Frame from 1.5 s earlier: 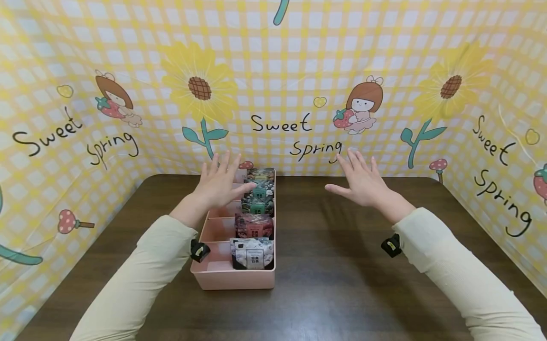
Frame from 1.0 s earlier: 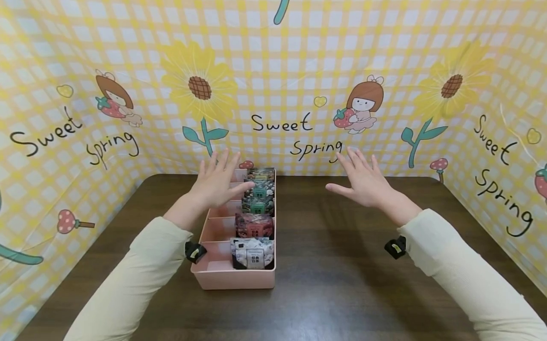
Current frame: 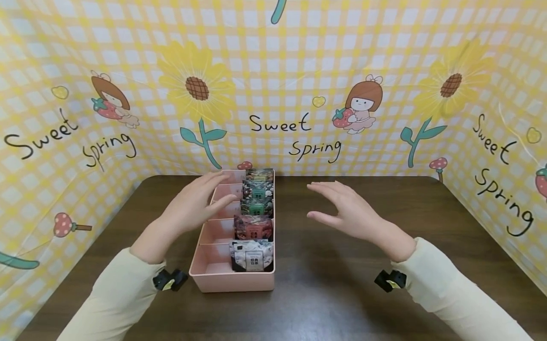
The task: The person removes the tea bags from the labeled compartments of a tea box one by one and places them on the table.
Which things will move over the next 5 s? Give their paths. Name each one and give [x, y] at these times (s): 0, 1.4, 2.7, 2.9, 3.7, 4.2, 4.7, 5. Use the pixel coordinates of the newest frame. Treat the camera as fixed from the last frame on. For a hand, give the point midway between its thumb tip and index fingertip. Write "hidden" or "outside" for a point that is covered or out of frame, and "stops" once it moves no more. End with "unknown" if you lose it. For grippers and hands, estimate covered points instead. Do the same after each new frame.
white and black tea bag: [253, 258] [253, 258] [252, 257] [252, 256] [252, 249] [254, 238] [258, 230] [262, 226]
left hand: [225, 185] [203, 218] unknown
right hand: [299, 200] [264, 238] [258, 241] [257, 241] [260, 229] [264, 219] [269, 211] [272, 208]

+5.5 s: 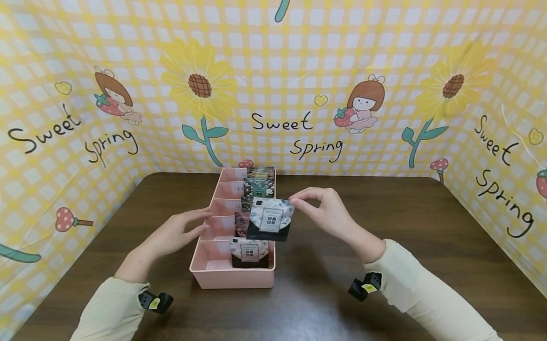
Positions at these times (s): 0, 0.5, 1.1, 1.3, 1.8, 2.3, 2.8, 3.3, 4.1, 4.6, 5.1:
white and black tea bag: [270, 220] [281, 215] [291, 207] [294, 205] [301, 201] stops
right hand: [281, 201] [290, 197] [299, 191] [302, 189] [307, 186] [309, 184] [309, 182] [305, 181] stops

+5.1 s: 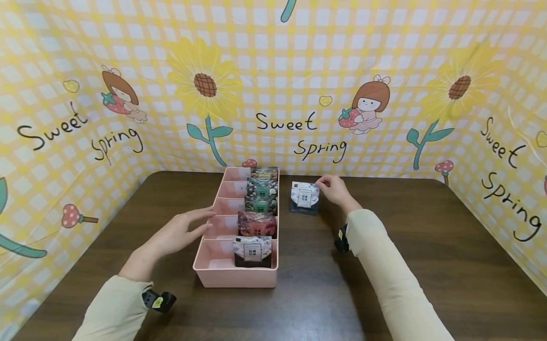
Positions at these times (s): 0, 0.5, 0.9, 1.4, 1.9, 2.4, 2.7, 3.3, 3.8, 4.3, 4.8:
right hand: [307, 184] [304, 184] [301, 184] [301, 184] [303, 181] [302, 177] [300, 179] [289, 192] [280, 214] [271, 232] [261, 236]

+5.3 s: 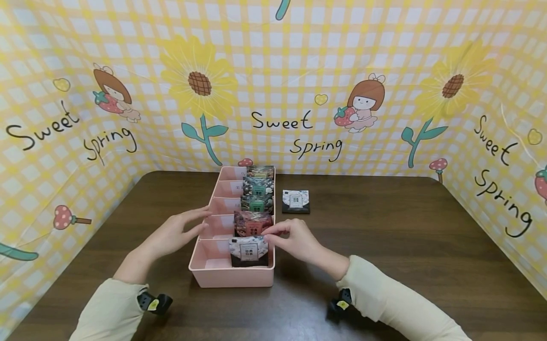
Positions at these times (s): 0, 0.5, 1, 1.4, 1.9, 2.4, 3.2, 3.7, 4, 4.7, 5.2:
white and black tea bag: [250, 251] [251, 248] [250, 245] [250, 240] [253, 232] [256, 224] [266, 220] [280, 215] [286, 212] [299, 207] [309, 199]
right hand: [255, 235] [256, 230] [257, 226] [258, 221] [262, 214] [267, 207] [277, 202] [289, 199] [295, 197] [308, 191] [317, 185]

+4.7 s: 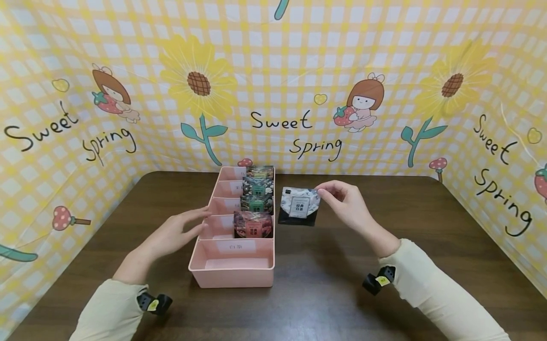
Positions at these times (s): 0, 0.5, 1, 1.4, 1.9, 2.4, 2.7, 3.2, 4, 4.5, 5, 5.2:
white and black tea bag: [299, 207] [309, 199] [318, 195] [324, 194] [330, 194] [332, 196] [331, 196] [328, 197] stops
right hand: [308, 191] [316, 185] [325, 181] [331, 180] [336, 181] [336, 181] [334, 181] [330, 183] stops

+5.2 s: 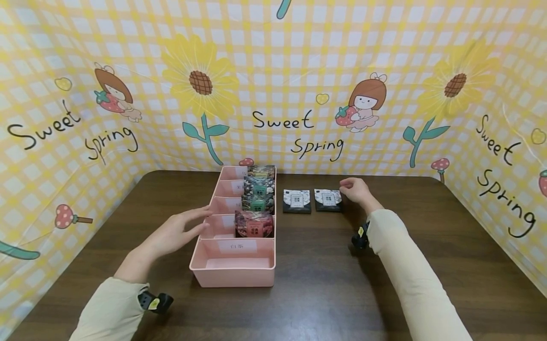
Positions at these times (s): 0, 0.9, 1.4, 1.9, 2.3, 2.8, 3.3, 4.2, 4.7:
right hand: [330, 186] [312, 184] [299, 187] [285, 195] [274, 204] [264, 210] stops

